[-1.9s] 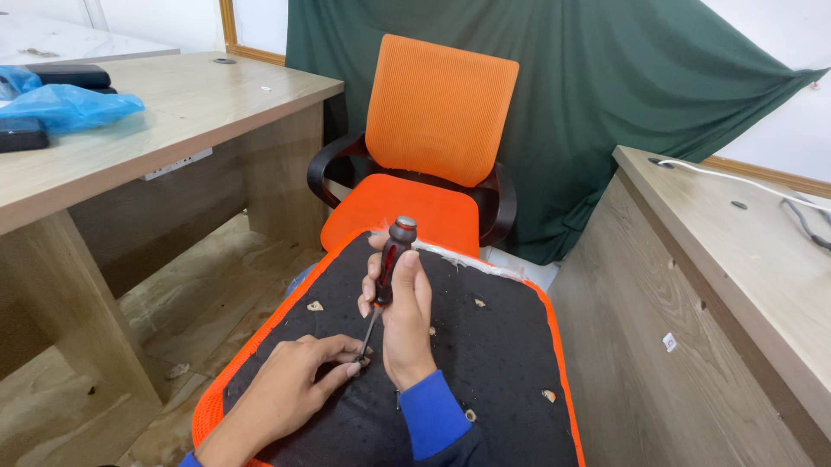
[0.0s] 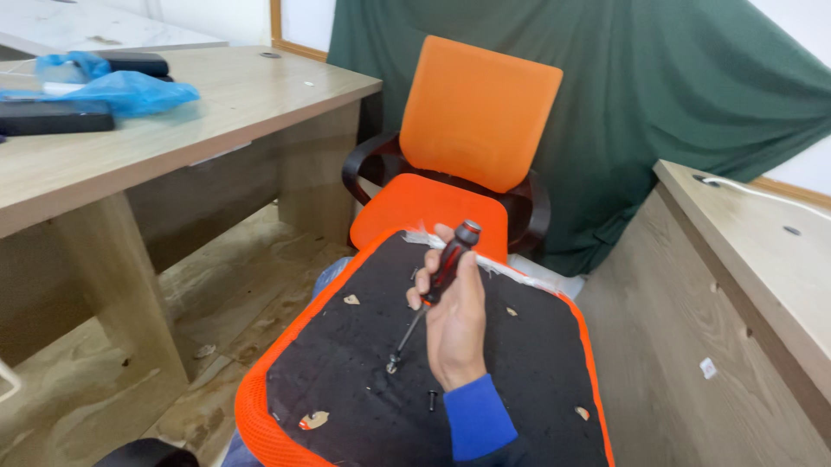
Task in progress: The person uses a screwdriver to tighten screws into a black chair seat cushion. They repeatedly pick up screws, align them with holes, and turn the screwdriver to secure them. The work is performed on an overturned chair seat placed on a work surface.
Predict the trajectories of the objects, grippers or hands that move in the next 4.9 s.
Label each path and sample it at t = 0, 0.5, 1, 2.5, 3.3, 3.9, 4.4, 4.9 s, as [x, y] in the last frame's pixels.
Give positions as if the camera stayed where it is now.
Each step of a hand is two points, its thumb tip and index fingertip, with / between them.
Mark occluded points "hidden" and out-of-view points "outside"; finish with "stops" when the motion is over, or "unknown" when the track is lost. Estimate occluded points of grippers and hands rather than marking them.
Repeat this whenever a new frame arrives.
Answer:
red and black screwdriver: [436, 288] [429, 284] [433, 285] [422, 283] [424, 285] [469, 305] [447, 298] [435, 296]
right hand: [476, 252]/[441, 230] [450, 251]/[436, 229] [452, 249]/[434, 231] [427, 249]/[419, 239] [431, 248]/[420, 238] [519, 280]/[488, 266] [494, 268]/[467, 249] [473, 264]/[445, 244]

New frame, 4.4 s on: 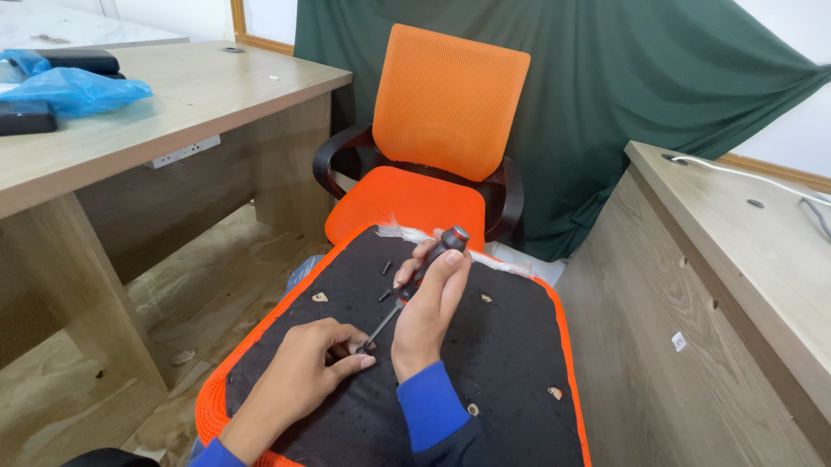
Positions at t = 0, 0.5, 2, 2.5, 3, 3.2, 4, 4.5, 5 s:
red and black screwdriver: [413, 285] [399, 284] [382, 274] [380, 278] [391, 278] [387, 276] stops
left hand: [372, 364]/[367, 339] [369, 364]/[363, 340] [372, 361]/[360, 347] [351, 366]/[367, 331] [357, 388]/[359, 334] stops
right hand: [459, 253]/[433, 235] [436, 250]/[409, 232] [403, 239]/[378, 230] [383, 243]/[378, 237] [404, 236]/[387, 234] [410, 243]/[384, 233] [409, 239]/[382, 236] [401, 238]/[384, 235] [404, 242]/[372, 228]

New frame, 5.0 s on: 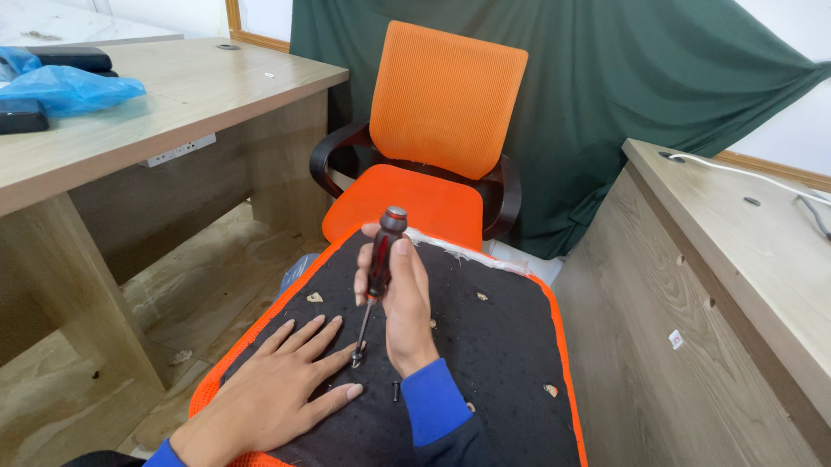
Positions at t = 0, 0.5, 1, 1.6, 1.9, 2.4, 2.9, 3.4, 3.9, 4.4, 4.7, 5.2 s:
right hand: [400, 243]/[368, 230] [395, 240]/[380, 236] [402, 237]/[384, 234] [368, 254]/[385, 222] [405, 240]/[372, 231] [396, 241]/[379, 235] [399, 236]/[387, 240] [411, 239]/[381, 231] [411, 242]/[378, 234] [400, 242]/[385, 233] [415, 241]/[388, 225] [406, 239]/[387, 233]

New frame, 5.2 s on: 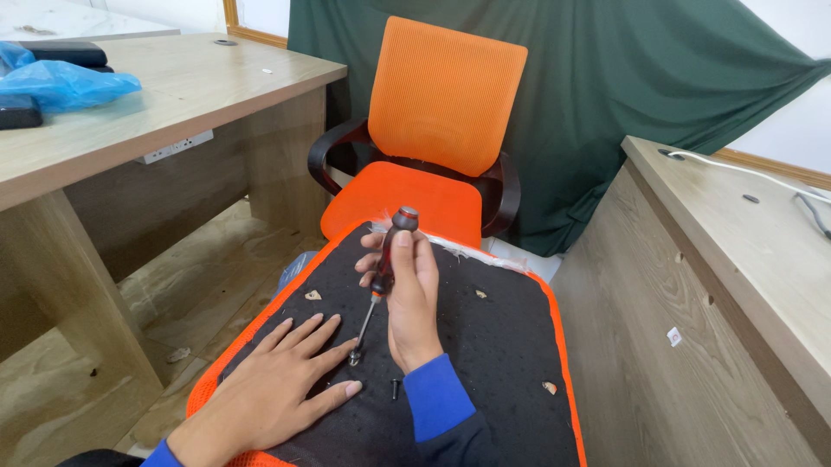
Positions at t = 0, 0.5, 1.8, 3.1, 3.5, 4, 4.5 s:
right hand: [405, 236]/[386, 230] [394, 232]/[382, 230] [382, 235]/[380, 231] [418, 236]/[378, 227] [418, 235]/[377, 229] [418, 235]/[378, 230] [407, 236]/[371, 228]

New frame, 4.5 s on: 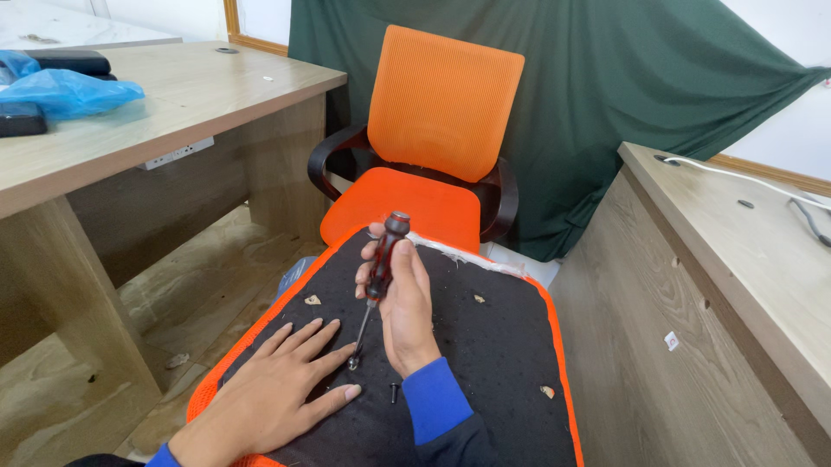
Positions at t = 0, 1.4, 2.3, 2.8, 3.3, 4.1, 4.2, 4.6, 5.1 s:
right hand: [407, 242]/[372, 233] [388, 243]/[374, 241] [397, 244]/[369, 237] [379, 246]/[356, 243] [398, 244]/[364, 241] [400, 243]/[381, 240] [410, 244]/[379, 238] [374, 248]/[370, 248] [362, 251]/[363, 247]

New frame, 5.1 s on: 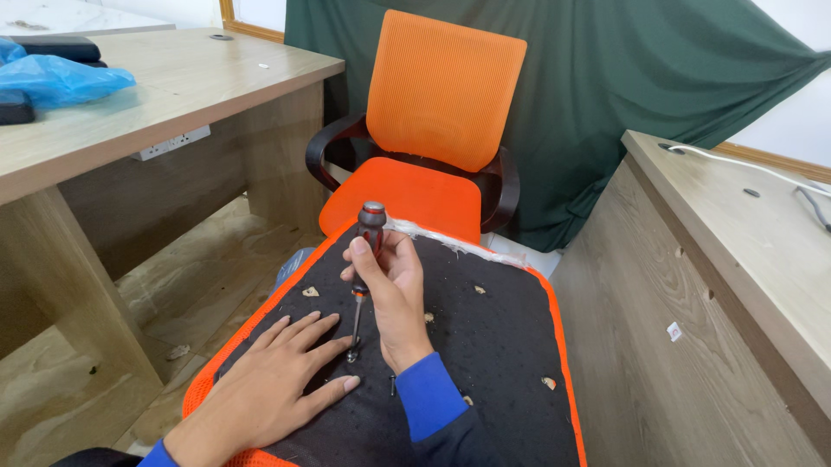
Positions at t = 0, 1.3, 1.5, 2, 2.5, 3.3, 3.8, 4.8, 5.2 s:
red and black screwdriver: [364, 274] [373, 282] [381, 276] [377, 275] [378, 273] [368, 273] [363, 275] [361, 272] [373, 274]
right hand: [360, 241]/[361, 237] [354, 244]/[343, 261] [387, 234]/[361, 242] [399, 234]/[367, 237] [402, 235]/[376, 229] [366, 239]/[371, 234] [356, 244]/[361, 235] [368, 240]/[348, 242] [375, 238]/[357, 241]

